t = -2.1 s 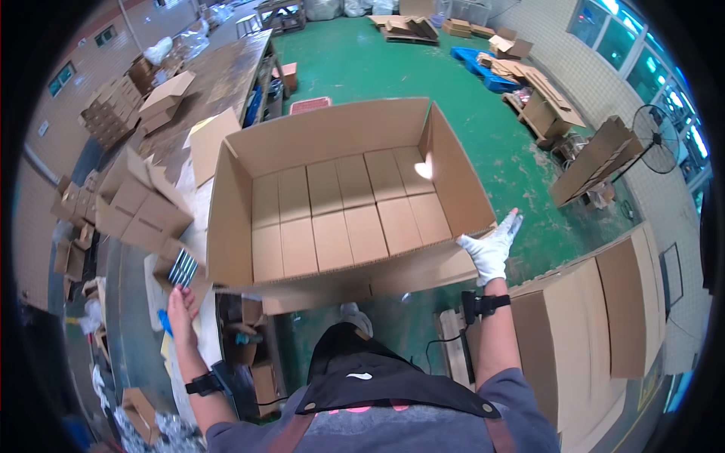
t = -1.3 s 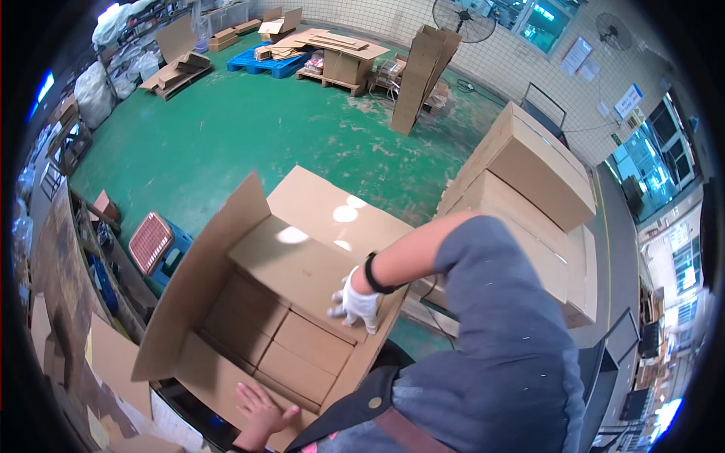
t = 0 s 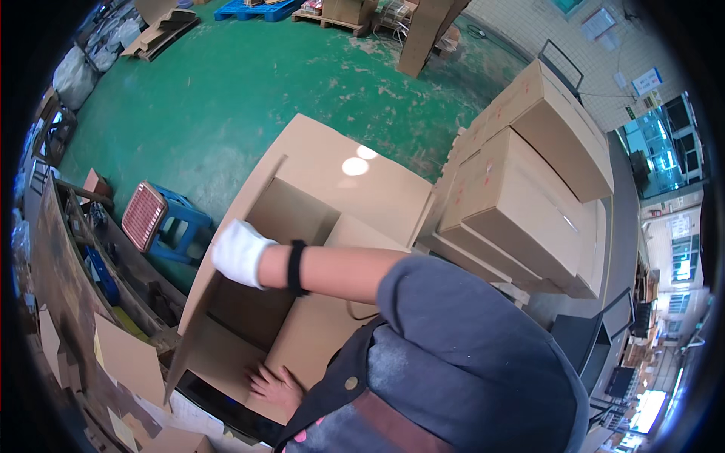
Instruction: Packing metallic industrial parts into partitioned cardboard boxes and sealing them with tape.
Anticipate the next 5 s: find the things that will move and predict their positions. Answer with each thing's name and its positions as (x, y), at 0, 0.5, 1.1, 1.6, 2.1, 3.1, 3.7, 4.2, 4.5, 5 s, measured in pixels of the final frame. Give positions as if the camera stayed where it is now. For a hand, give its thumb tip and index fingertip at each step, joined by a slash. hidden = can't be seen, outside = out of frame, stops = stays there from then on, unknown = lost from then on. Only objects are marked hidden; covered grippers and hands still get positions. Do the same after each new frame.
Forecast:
large cardboard carton: (289, 300) (289, 301) (295, 301) (281, 304) (258, 333) (281, 305) (292, 309) (289, 316) stops
blue tape dispenser: outside outside outside outside outside (208, 421) (293, 298) (302, 288) (296, 301) (255, 388)
left hand: (280, 366)/(255, 365) (264, 369)/(239, 367) (266, 362)/(243, 357) (282, 358)/(258, 356) (253, 375)/(237, 360) (289, 357)/(262, 354) (288, 360)/(260, 360) (265, 315)/(284, 308) (274, 312)/(283, 310) (233, 407)/(236, 408)
right hand: (234, 264)/(236, 259) (291, 316)/(273, 282) (319, 258)/(315, 229) (314, 237)/(312, 210) outside (244, 436)/(179, 427) (307, 288)/(277, 285) (318, 283)/(286, 279) (308, 291)/(278, 290) (260, 383)/(249, 375)

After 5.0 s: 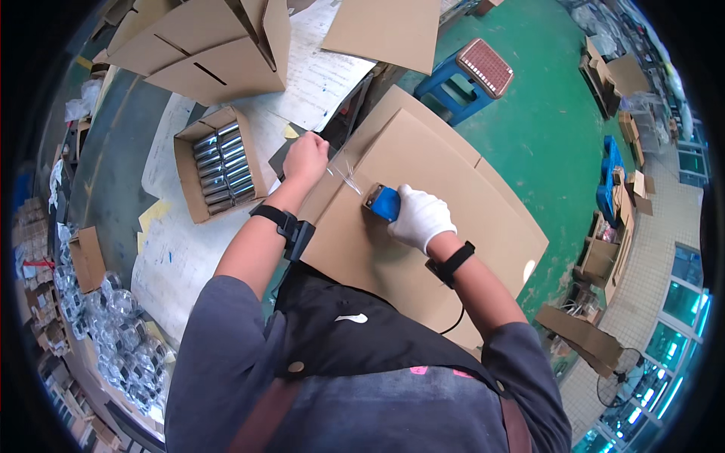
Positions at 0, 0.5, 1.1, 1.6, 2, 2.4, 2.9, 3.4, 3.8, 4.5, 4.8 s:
large cardboard carton: (402, 226) (402, 226) (402, 226) (402, 226) (402, 226) (402, 226) (402, 226) (409, 221) (429, 239) (441, 250) (432, 241)
blue tape dispenser: (384, 204) (383, 201) (381, 199) (373, 194) (373, 192) (375, 196) (379, 192) (460, 256) (523, 310) (507, 289) (519, 319)
left hand: (324, 145)/(317, 146) (328, 160)/(327, 161) (312, 146)/(311, 149) (329, 166)/(324, 160) (339, 166)/(335, 167) (333, 180)/(330, 181) (369, 160)/(352, 158) (358, 158)/(339, 145) (482, 244)/(481, 216) (479, 314)/(483, 295) (472, 311)/(478, 287)
right hand: (402, 219)/(406, 203) (403, 222)/(409, 205) (401, 220)/(407, 199) (395, 214)/(403, 196) (395, 214)/(403, 192) (396, 217)/(404, 191) (391, 216)/(408, 189) (463, 258)/(466, 264) (521, 312)/(520, 310) (490, 292)/(489, 290) (509, 314)/(501, 316)

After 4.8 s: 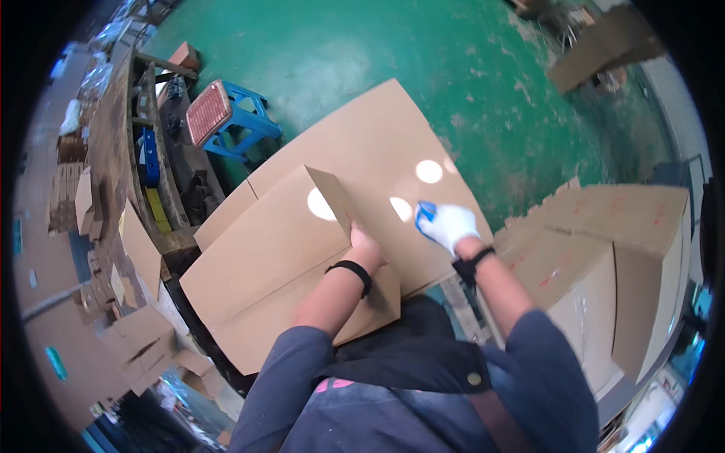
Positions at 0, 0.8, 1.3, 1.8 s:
large cardboard carton: (292, 272) (276, 289) (319, 232) (272, 284)
blue tape dispenser: (426, 216) (204, 390) (216, 408) (218, 415)
left hand: (391, 264)/(377, 234) (228, 376)/(224, 377) (235, 391)/(226, 397) (248, 374)/(239, 364)
right hand: (423, 217)/(433, 220) (337, 315)/(327, 304) (439, 233)/(436, 242) (337, 252)/(339, 233)

